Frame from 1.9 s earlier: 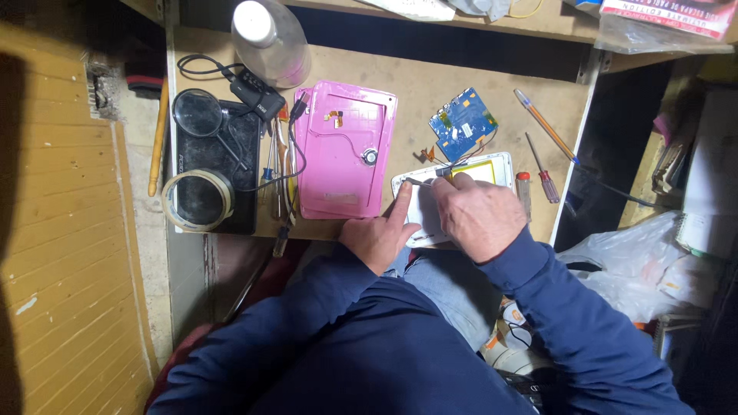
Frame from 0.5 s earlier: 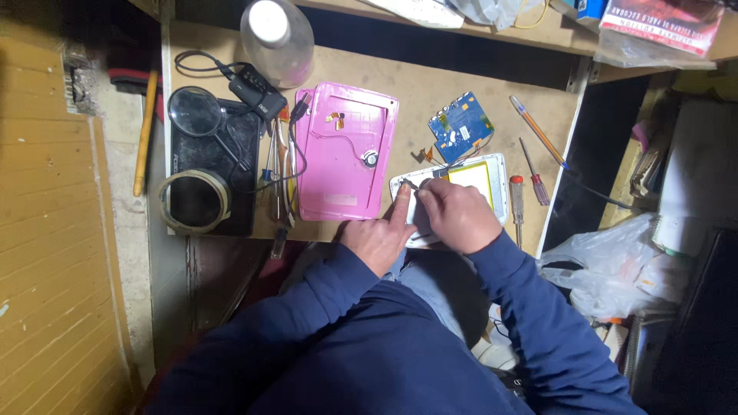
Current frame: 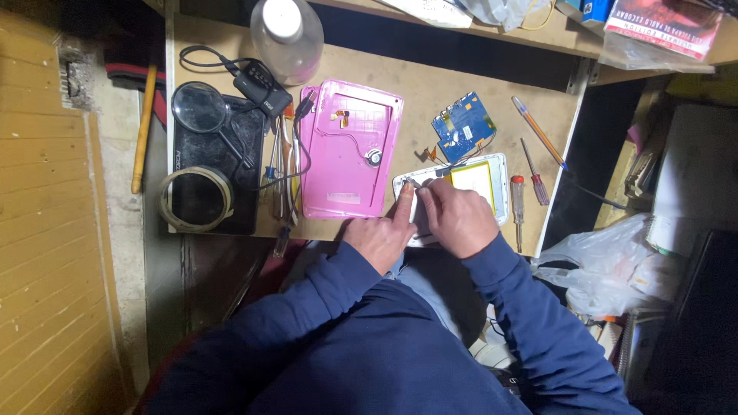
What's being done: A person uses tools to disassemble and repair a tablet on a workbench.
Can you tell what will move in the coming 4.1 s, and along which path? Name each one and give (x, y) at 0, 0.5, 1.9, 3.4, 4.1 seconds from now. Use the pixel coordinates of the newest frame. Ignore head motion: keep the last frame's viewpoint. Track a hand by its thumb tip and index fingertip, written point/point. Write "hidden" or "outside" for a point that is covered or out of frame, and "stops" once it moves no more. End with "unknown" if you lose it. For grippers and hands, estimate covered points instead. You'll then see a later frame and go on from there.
metal tweezers: (415, 186) (413, 181) hidden (488, 203) (486, 212)
left hand: (412, 227)/(407, 184) (408, 233)/(405, 194) (416, 229)/(403, 203) (432, 237)/(405, 178) (430, 239)/(417, 173)
right hand: (428, 188)/(431, 194) (430, 185)/(435, 191) (402, 170)/(402, 159) (494, 204)/(501, 191) (486, 210)/(501, 190)

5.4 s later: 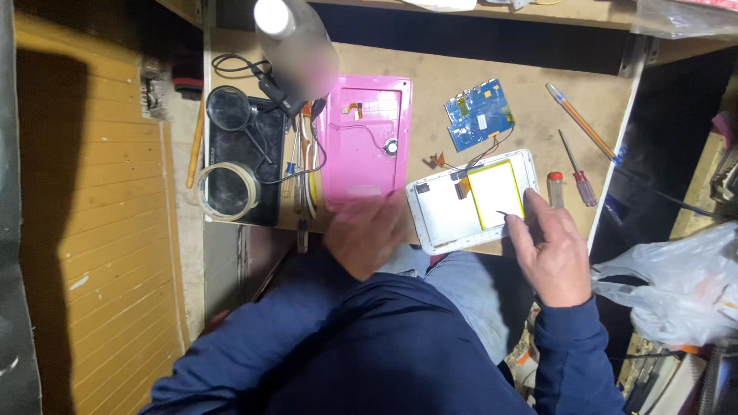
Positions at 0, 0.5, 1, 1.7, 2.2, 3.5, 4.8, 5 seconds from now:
white opened tablet with battery: (473, 201) (472, 203) (479, 214) (480, 216) (477, 219) (468, 218) (474, 217) (475, 217)
metal tweezers: (505, 214) (516, 220) (518, 243) (521, 258) (531, 257) (503, 189) stops
left hand: (410, 231)/(407, 195) (365, 214)/(359, 198) (363, 220)/(357, 198) (445, 155)/(439, 163) (478, 226)/(461, 191) (448, 256)/(471, 183) (458, 248)/(485, 186) (458, 246)/(486, 184)
right hand: (511, 217)/(529, 193) (516, 221)/(537, 202) (519, 245)/(539, 226) (498, 254)/(543, 231) (521, 261)/(530, 250) (527, 200)/(526, 198) (527, 210)/(523, 205) (514, 204)/(518, 207)

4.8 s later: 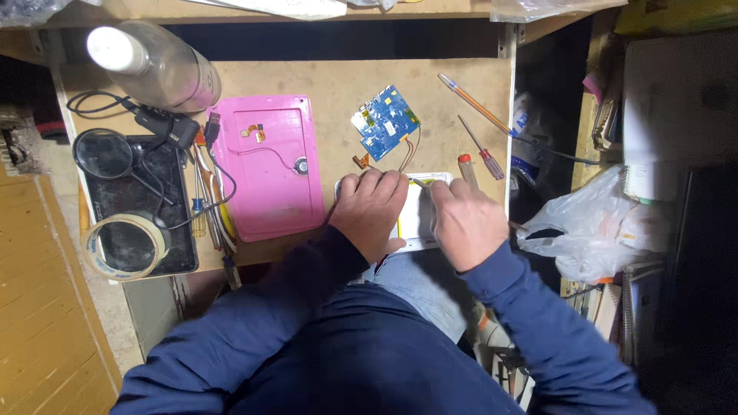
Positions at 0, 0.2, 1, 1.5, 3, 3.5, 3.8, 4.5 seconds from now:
right hand: (445, 197)/(441, 192) (433, 194)/(437, 195) (430, 190)/(437, 199) (433, 201)/(438, 200) (428, 194)/(426, 210) (422, 181)/(423, 199) (425, 188)/(419, 196) (436, 234)/(424, 211)

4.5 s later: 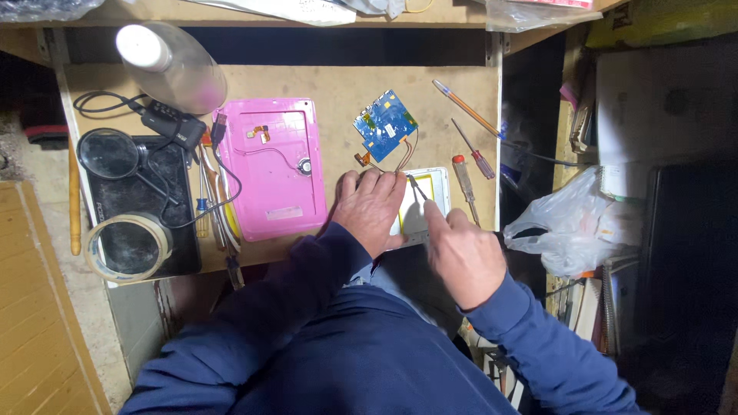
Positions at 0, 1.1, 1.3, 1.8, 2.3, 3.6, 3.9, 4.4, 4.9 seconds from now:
metal tweezers: (420, 194) (421, 169) (419, 161) (423, 161) (436, 161) (445, 163) (439, 161) (433, 160) (422, 161)
left hand: (404, 240)/(400, 177) (402, 239)/(400, 177) (400, 242)/(397, 176) (400, 238)/(404, 179) (405, 239)/(405, 176) (402, 239)/(402, 177) (401, 240)/(402, 177) (402, 239)/(405, 177) (387, 255)/(387, 163)
right hand: (439, 227)/(426, 205) (449, 156)/(459, 162) (442, 153)/(449, 151) (442, 139)/(437, 149) (458, 147)/(444, 151) (469, 157)/(470, 155) (460, 153)/(459, 150) (452, 152)/(451, 149) (434, 157)/(432, 153)

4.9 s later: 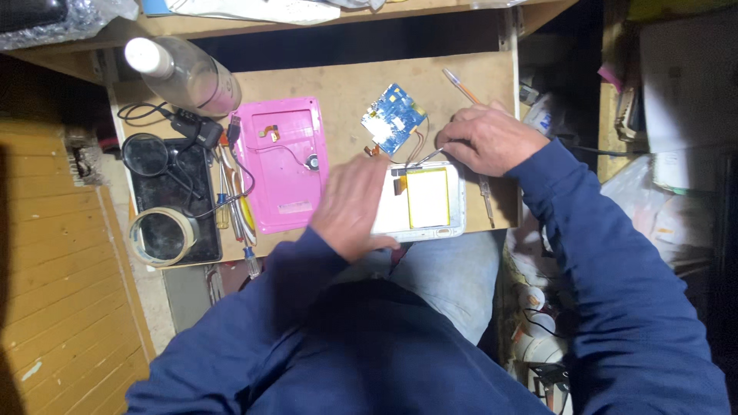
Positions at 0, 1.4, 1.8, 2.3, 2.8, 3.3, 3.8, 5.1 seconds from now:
metal tweezers: (430, 156) (417, 161) (415, 161) (416, 160) (403, 169) stops
left hand: (394, 250)/(387, 157) (368, 173)/(366, 176) (372, 169)/(371, 176) (374, 170)/(370, 173) (368, 172)/(370, 176) (365, 174)/(365, 175) (367, 172)/(364, 174) (364, 177)/(365, 178)
right hand: (441, 150)/(441, 147) (430, 154)/(431, 149) (431, 154)/(432, 148) (429, 156)/(433, 151) (416, 163)/(417, 160) stops

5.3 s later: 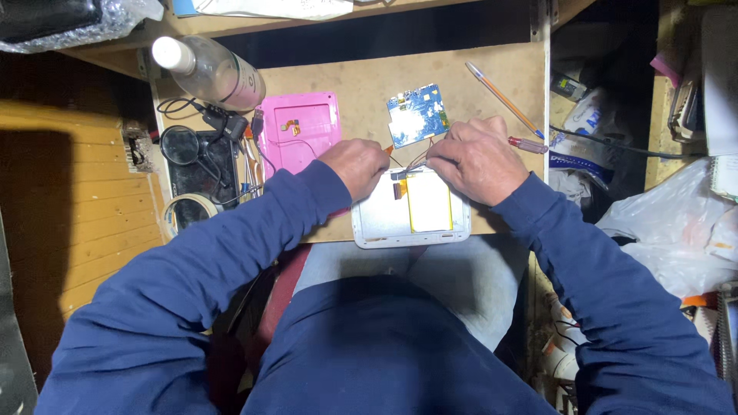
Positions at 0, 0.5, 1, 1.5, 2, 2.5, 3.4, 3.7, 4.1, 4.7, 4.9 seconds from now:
left hand: (380, 173)/(381, 176) (377, 173)/(380, 176) (379, 173)/(379, 177) (378, 172)/(380, 178) (381, 172)/(383, 174) (384, 169)/(383, 170) (379, 212)/(355, 180) (391, 242)/(362, 175) (386, 238)/(369, 173) (389, 242)/(371, 185) (389, 240)/(374, 197)
right hand: (429, 160)/(430, 156) (428, 161)/(431, 158) (423, 160)/(431, 156) (415, 159)/(426, 158) (415, 164)/(423, 159) (417, 163)/(420, 157) (419, 162)/(422, 157) (421, 162)/(426, 159) (420, 159)/(427, 154) (407, 162)/(415, 157) (411, 162)/(417, 158)

